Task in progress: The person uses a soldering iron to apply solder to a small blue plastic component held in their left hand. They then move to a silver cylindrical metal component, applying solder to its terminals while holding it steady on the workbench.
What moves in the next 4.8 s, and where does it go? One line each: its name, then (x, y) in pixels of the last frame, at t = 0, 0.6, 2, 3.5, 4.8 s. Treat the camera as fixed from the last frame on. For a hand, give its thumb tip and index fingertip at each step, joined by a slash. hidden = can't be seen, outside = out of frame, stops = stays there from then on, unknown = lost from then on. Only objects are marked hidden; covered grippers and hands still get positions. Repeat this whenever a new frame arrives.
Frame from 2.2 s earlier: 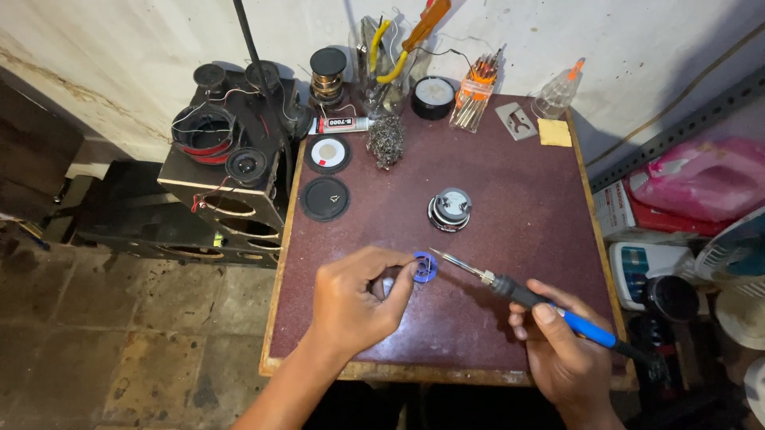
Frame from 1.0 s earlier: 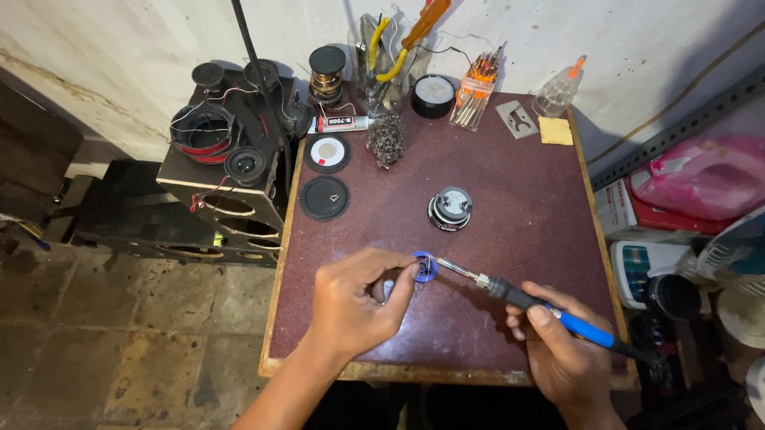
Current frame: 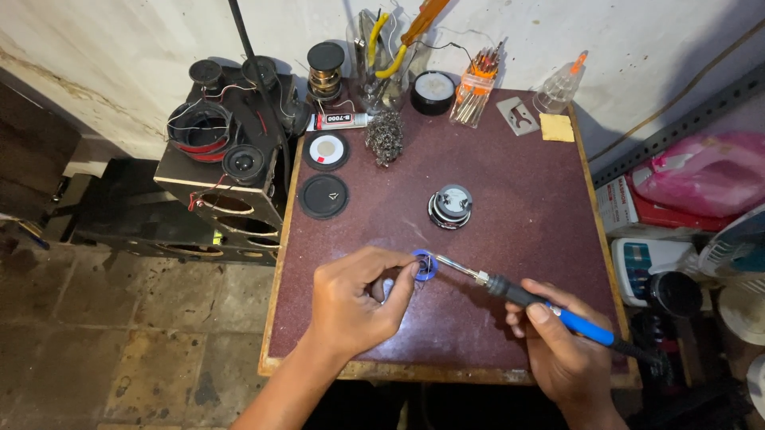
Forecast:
blue and black soldering iron: (526, 299) (526, 299) (535, 295) (570, 277) (580, 277)
small blue plastic spool: (423, 265) (423, 265) (423, 265) (423, 268) (405, 222)
short thin wire: (422, 259) (423, 260) (418, 271) hidden (444, 253)
left hand: (416, 265)/(416, 263) (414, 266)/(416, 264) (407, 272)/(408, 277) (414, 266)/(413, 260) (445, 250)/(447, 247)
right hand: (532, 309)/(526, 283) (533, 310)/(528, 286) (546, 303)/(538, 280) (586, 289)/(583, 266) (596, 286)/(589, 265)

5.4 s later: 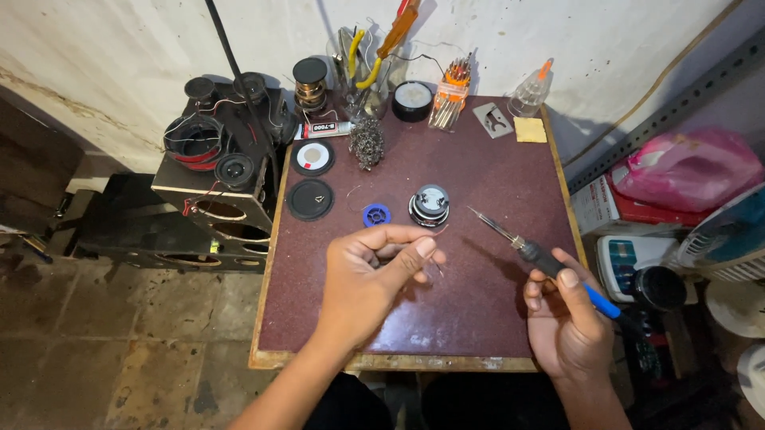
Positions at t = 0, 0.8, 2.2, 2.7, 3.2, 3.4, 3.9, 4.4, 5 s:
blue and black soldering iron: (547, 264) (547, 264) (545, 266) (548, 254) (550, 243) (544, 243) (547, 228) (540, 234) (527, 221)
short thin wire: (435, 259) (444, 287) (424, 262) hidden hidden hidden hidden hidden hidden
left hand: (431, 243)/(435, 238) (440, 266)/(443, 260) (420, 249)/(423, 251) (414, 227)/(412, 244) (423, 234)/(419, 241) (416, 228)/(414, 228) (403, 210)/(393, 199) (415, 219)/(397, 226) (410, 219)/(395, 223)
right hand: (563, 274)/(557, 251) (562, 274)/(556, 252) (560, 274)/(553, 254) (564, 265)/(560, 246) (566, 249)/(559, 231) (556, 247)/(547, 232) (557, 228)/(548, 220) (543, 234)/(536, 224) (535, 219)/(525, 213)

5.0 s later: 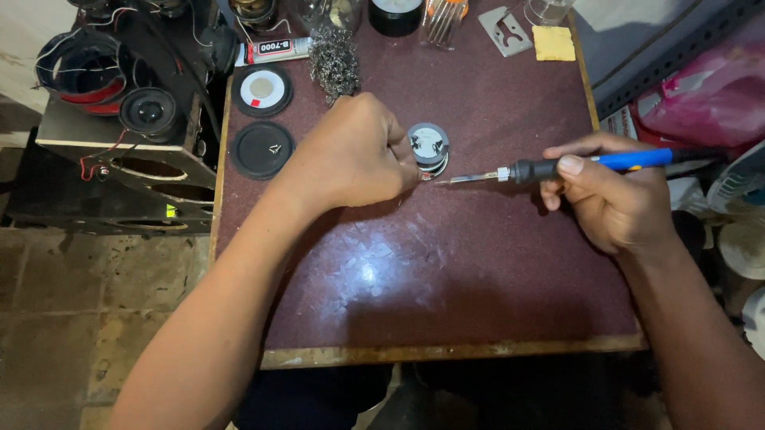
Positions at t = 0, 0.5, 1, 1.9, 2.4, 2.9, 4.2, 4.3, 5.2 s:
left hand: (396, 172)/(375, 179) (399, 168)/(382, 182) (397, 171)/(396, 186) stops

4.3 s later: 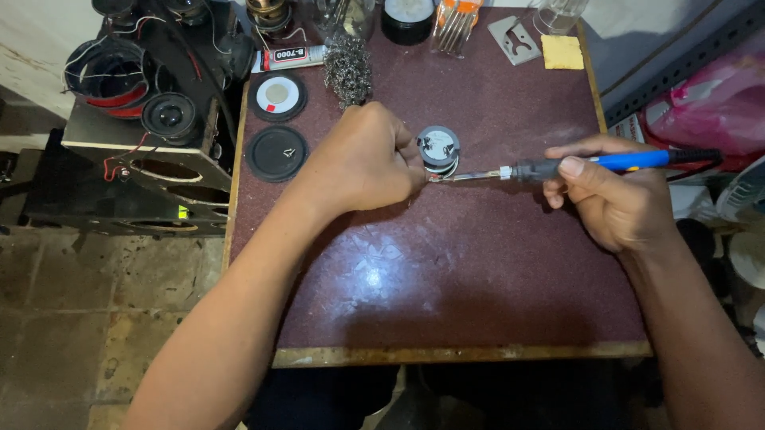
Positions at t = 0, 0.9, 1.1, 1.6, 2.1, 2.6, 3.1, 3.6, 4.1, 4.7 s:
blue and black soldering iron: (556, 167) (554, 168) (554, 167) (553, 167) (553, 167) (558, 168) (565, 167) (571, 164) stops
right hand: (564, 165)/(552, 156) (564, 166)/(550, 156) (562, 165)/(550, 155) (562, 166)/(550, 155) (561, 165)/(549, 155) (569, 165)/(556, 156) (578, 159)/(566, 158) stops

